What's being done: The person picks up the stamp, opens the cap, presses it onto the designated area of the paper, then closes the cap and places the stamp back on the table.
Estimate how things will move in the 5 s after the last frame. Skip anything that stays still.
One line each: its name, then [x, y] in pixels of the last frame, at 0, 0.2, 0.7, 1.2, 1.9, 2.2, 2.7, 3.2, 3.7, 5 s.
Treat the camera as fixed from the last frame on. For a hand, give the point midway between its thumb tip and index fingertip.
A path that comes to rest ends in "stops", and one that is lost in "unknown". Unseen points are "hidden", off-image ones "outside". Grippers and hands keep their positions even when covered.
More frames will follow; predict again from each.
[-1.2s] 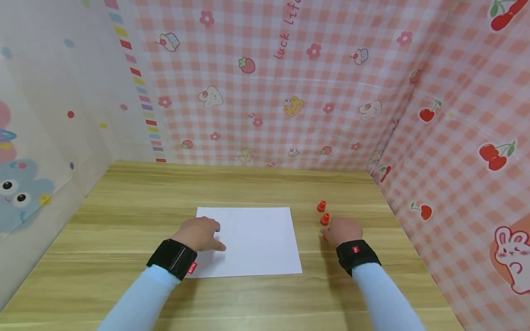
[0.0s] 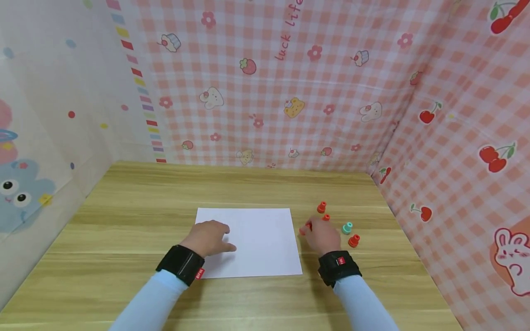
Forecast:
small red stamp: [309, 224] [304, 225] [291, 228] [276, 230] [263, 233] [261, 234] [260, 234] [258, 233] [258, 232] [258, 226]
red stamp cap: hidden [299, 229] [284, 229] [271, 231] [259, 234] [257, 234] [257, 234] [256, 234] [255, 232] [252, 226]
left hand: [231, 239] [235, 238] [244, 235] [254, 233] [259, 232] [258, 236] [258, 237] [257, 238] [257, 235] [255, 229]
right hand: [302, 225] [297, 225] [285, 224] [274, 225] [262, 227] [260, 228] [260, 227] [258, 228] [258, 226] [258, 221]

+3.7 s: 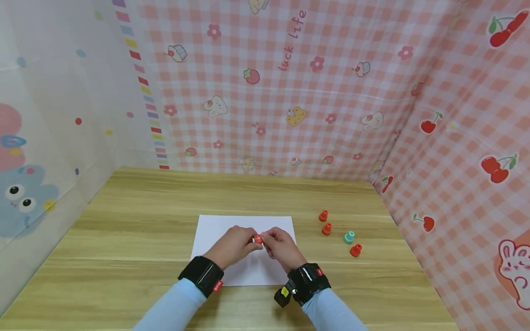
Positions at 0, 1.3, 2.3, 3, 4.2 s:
small red stamp: [260, 239] [260, 233] [264, 215] [253, 217] hidden
red stamp cap: [257, 239] [254, 233] [243, 236] [244, 242] [246, 242]
left hand: [258, 243] [257, 236] [245, 235] [245, 241] [247, 241]
right hand: [260, 233] [259, 228] [259, 215] [252, 214] [252, 214]

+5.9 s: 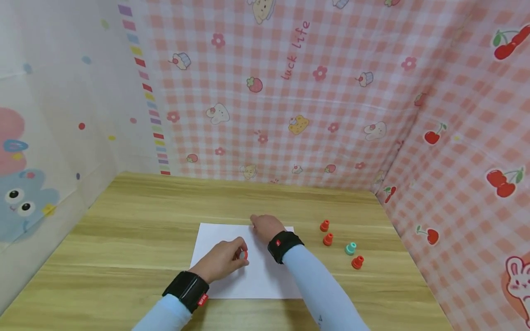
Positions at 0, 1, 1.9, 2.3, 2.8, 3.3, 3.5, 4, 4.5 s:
small red stamp: hidden hidden [269, 219] [272, 226] [270, 229] [262, 232] [261, 232] stops
red stamp cap: [245, 255] [244, 254] [243, 244] [244, 239] [249, 232] [253, 230] stops
left hand: [247, 254] [246, 253] [246, 243] [246, 239] [252, 232] [256, 231] stops
right hand: [253, 223] [254, 223] [265, 217] [270, 220] [269, 224] [261, 226] stops

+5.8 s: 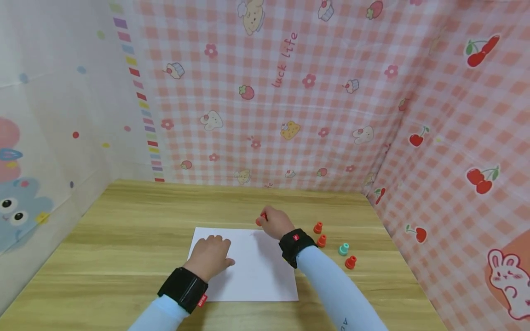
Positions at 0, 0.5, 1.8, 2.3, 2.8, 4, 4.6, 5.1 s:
small red stamp: [262, 219] [255, 212] hidden [247, 218] stops
left hand: [230, 253] [229, 258] [227, 263] [227, 263] [229, 262] [232, 263] stops
right hand: [259, 216] [253, 211] [247, 215] [249, 214] [263, 209] [311, 212] [314, 225] [314, 225]

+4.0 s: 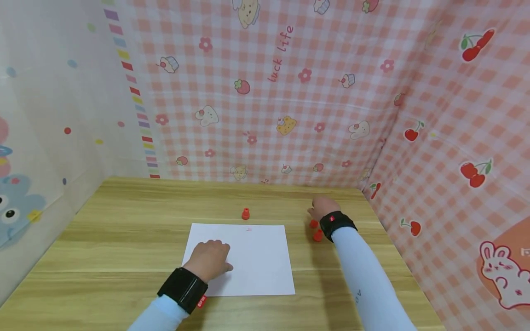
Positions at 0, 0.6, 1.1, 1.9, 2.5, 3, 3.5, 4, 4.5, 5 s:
small red stamp: [314, 223] [312, 226] hidden hidden hidden [291, 215] [281, 224] [270, 235] [257, 245] [251, 246]
red stamp cap: [313, 226] hidden hidden hidden hidden [288, 218] [276, 226] [265, 236] [252, 246] [248, 247]
left hand: [229, 259] [229, 261] [229, 261] [230, 261] [231, 259] [232, 253] [236, 247] [241, 244] [246, 243] [248, 242]
right hand: [308, 208] [311, 220] [310, 220] [308, 216] [298, 209] [288, 213] [278, 220] [268, 231] [255, 240] [250, 242]

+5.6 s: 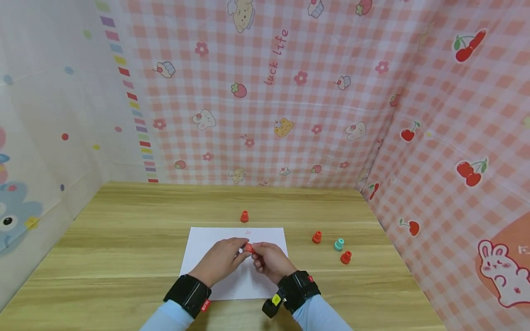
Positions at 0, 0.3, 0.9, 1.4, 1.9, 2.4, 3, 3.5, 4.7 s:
small red stamp: [250, 248] [249, 247] [248, 246] [255, 241] [261, 233] [261, 228] [257, 228] stops
left hand: [250, 245] [250, 246] [246, 245] [242, 241] [241, 243] [240, 246] stops
right hand: [249, 242] [248, 242] [248, 241] [255, 236] [260, 227] [260, 222] [255, 225] stops

